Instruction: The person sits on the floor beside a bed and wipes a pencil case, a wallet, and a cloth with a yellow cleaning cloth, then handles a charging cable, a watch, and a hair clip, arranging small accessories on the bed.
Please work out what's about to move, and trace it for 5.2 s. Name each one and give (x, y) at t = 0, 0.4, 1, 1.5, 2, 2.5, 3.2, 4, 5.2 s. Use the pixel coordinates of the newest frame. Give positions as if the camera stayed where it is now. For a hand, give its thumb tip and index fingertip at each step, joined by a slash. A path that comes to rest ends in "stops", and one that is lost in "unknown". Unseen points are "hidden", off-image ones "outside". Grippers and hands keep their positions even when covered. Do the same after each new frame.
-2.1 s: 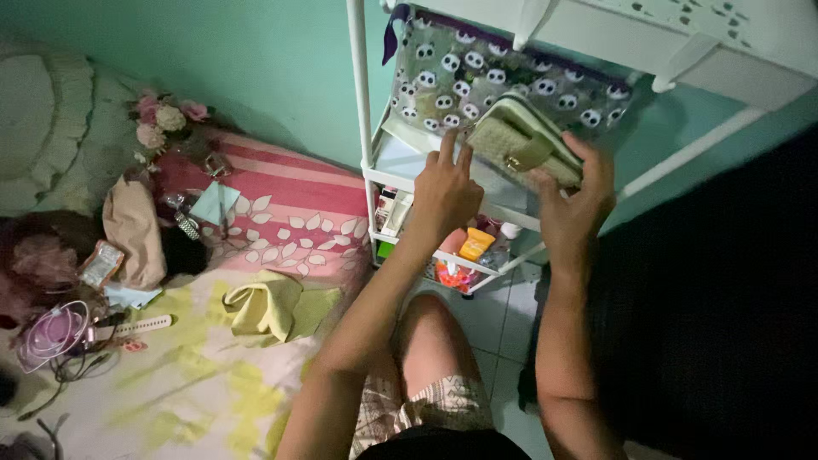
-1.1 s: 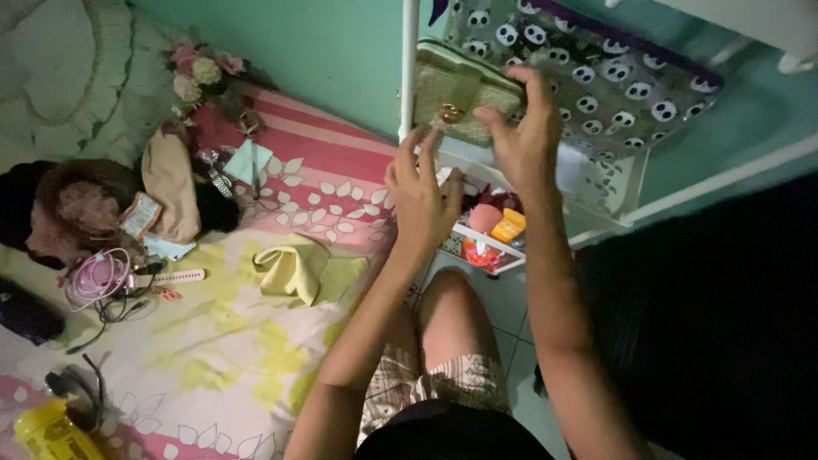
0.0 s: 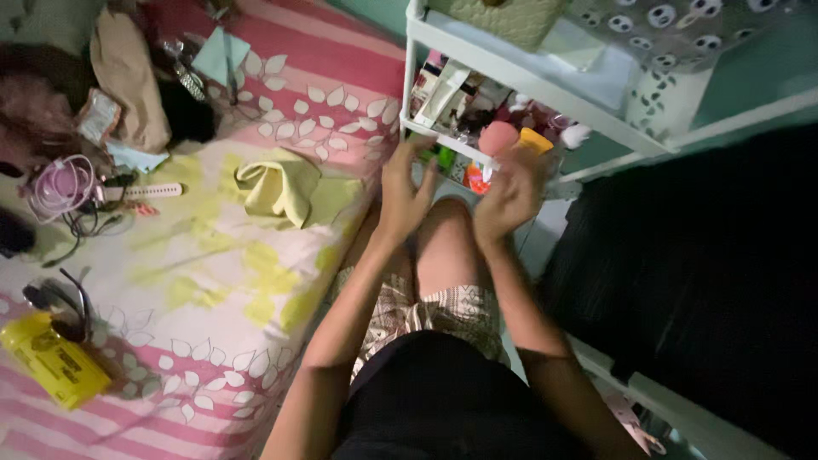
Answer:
coiled pink charging cable: (61, 187) (61, 187) (61, 187) (61, 187) (61, 187) (61, 187) (61, 187) (101, 168) (262, 206)
black USB cable: (79, 230) (79, 230) (79, 230) (79, 230) (79, 230) (79, 230) (79, 230) (79, 230) (254, 247)
pink strap smartwatch: (128, 193) (128, 193) (128, 193) (128, 193) (128, 193) (128, 193) (128, 193) hidden (261, 202)
left hand: (430, 165)/(430, 142) (402, 232)/(403, 218) (429, 213)/(422, 196) (458, 201)/(457, 198) (465, 201)/(472, 197) (460, 192)/(463, 182) (269, 216)/(264, 204) (246, 216)/(236, 200) (299, 210)/(288, 206)
right hand: (505, 167)/(504, 162) (397, 221)/(390, 218) (421, 184)/(424, 177) (444, 154)/(448, 150) (450, 162)/(454, 158) (448, 164)/(450, 163) (307, 175)/(300, 171) (156, 201)/(114, 186) (338, 213)/(326, 206)

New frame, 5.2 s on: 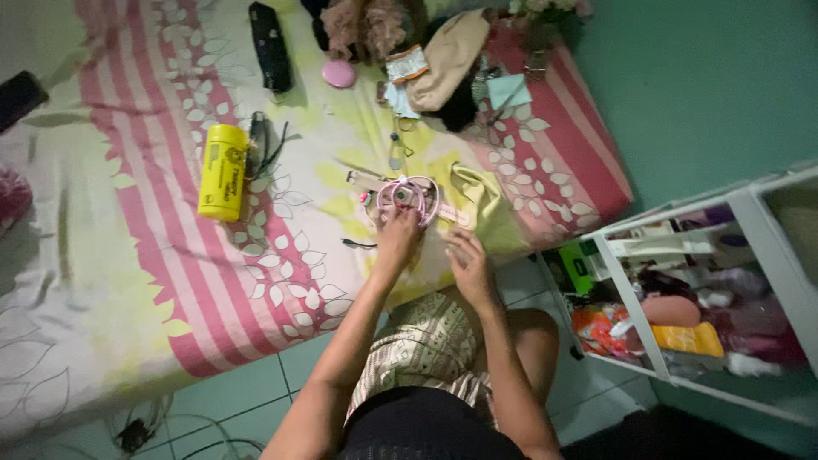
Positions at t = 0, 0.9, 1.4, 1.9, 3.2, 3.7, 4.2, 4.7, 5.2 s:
coiled pink charging cable: (409, 202) (451, 222) (429, 267) (438, 268) (423, 263) (408, 254) stops
black USB cable: (383, 225) (396, 219) (403, 215) (420, 219) (441, 170) (433, 155) (423, 151) (436, 156) (425, 155)
left hand: (420, 225)/(414, 215) (422, 213)/(434, 195) (363, 270)/(383, 238) (378, 280)/(399, 242) (419, 216)/(404, 195) (400, 187)/(371, 149) (405, 213)/(399, 191) (444, 227)/(440, 223) (424, 230)/(438, 228)
right hand: (448, 253)/(446, 241) (401, 199)/(404, 190) (430, 183)/(417, 181) (413, 206)/(410, 185) (510, 162)/(504, 161) (478, 159)/(482, 154) (450, 179)/(456, 170) (488, 239)/(496, 231) (471, 252)/(474, 247)

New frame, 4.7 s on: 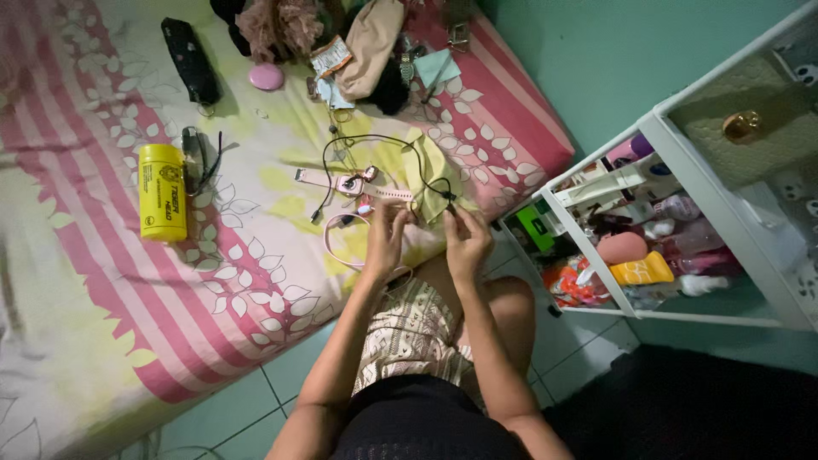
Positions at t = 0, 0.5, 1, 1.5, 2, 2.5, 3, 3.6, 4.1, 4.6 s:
black USB cable: (381, 141) (370, 141) (370, 141) (370, 141) (370, 141) (370, 141) (370, 141) (370, 141) (370, 141) (360, 143)
small black hair tie: hidden hidden (419, 241) (427, 235) (438, 272) (452, 290) (441, 276) (359, 225) (362, 222) (354, 224)
left hand: (405, 211)/(402, 208) (381, 214)/(395, 210) (405, 211)/(417, 211) (427, 238)/(433, 239) (439, 281)/(439, 290) (451, 287)/(468, 300) (443, 276)/(446, 283) (361, 232)/(374, 233) (366, 229)/(378, 231) (358, 233)/(369, 236)
right hand: (449, 214)/(455, 205) (436, 231)/(438, 225) (425, 244)/(423, 234) (435, 225)/(433, 222) (441, 266)/(438, 267) (460, 280)/(456, 281) (446, 264)/(445, 262) (354, 138)/(353, 133) (354, 161)/(354, 152) (369, 154)/(371, 150)

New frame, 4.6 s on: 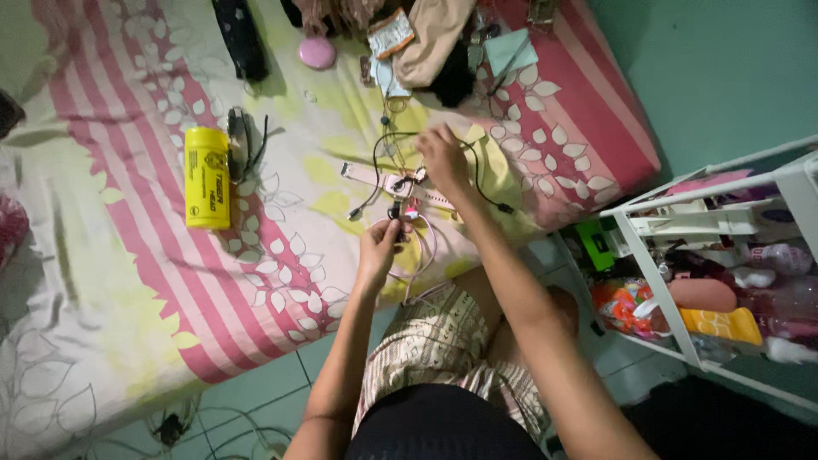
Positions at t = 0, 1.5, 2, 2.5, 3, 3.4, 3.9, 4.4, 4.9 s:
black USB cable: (412, 135) (445, 140) (421, 198) (429, 219) (504, 255) (470, 238) (482, 245) (483, 239) (472, 241)
left hand: (397, 222)/(407, 226) (381, 179)/(376, 180) (435, 199)/(446, 185) (409, 183)/(423, 211) (496, 256)/(494, 252) (484, 222)/(498, 225) (483, 250)/(478, 237) (489, 236)/(482, 253) (477, 244)/(475, 257)
right hand: (417, 140)/(419, 136) (399, 167)/(386, 148) (442, 201)/(437, 179) (467, 255)/(471, 229) (501, 240)/(516, 238) (490, 251)/(485, 239) (499, 268)/(500, 261) (524, 244)/(526, 230) (492, 262)/(504, 230)

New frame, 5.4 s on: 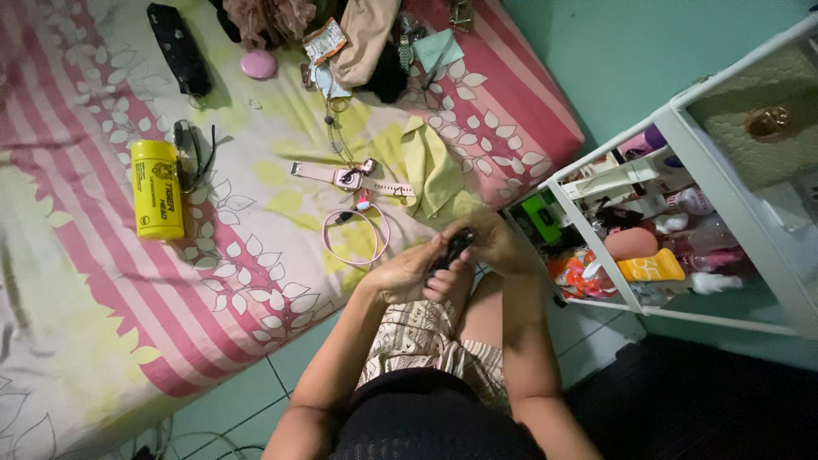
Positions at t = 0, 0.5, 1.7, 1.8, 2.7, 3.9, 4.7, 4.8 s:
black USB cable: (452, 248) (455, 251) (392, 207) (393, 207) (426, 218) (455, 252) (452, 227) (451, 226)
left hand: (441, 235)/(466, 261) (440, 264)/(457, 271) (398, 220)/(406, 227) (399, 218)/(402, 221) (428, 239)/(422, 239) (443, 263)/(436, 283) (440, 238)/(427, 226) (440, 238)/(431, 230)
right hand: (460, 257)/(448, 237) (457, 270)/(451, 265) (418, 229)/(419, 227) (416, 227)/(418, 226) (431, 235)/(426, 226) (453, 267)/(443, 250) (454, 243)/(459, 238) (451, 241)/(461, 239)

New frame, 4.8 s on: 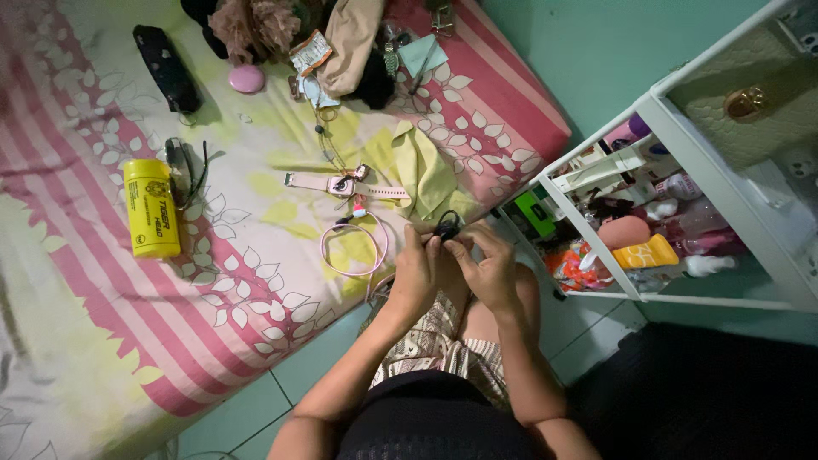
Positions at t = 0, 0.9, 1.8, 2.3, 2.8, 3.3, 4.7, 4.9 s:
black USB cable: (446, 226) (433, 228) (455, 251) (455, 235) (431, 233) (430, 236) (443, 237) (458, 239)
left hand: (437, 239)/(427, 232) (424, 233)/(427, 243) (447, 253)/(457, 274) (449, 256)/(451, 242) (421, 236)/(449, 211) (427, 247)/(454, 237) (440, 246)/(441, 260) (445, 256)/(447, 242)
right hand: (447, 241)/(457, 238) (443, 246)/(450, 237) (457, 251)/(452, 230) (451, 248)/(454, 222) (440, 269)/(452, 240) (456, 256)/(448, 244) (455, 261)/(460, 253) (455, 264)/(459, 256)

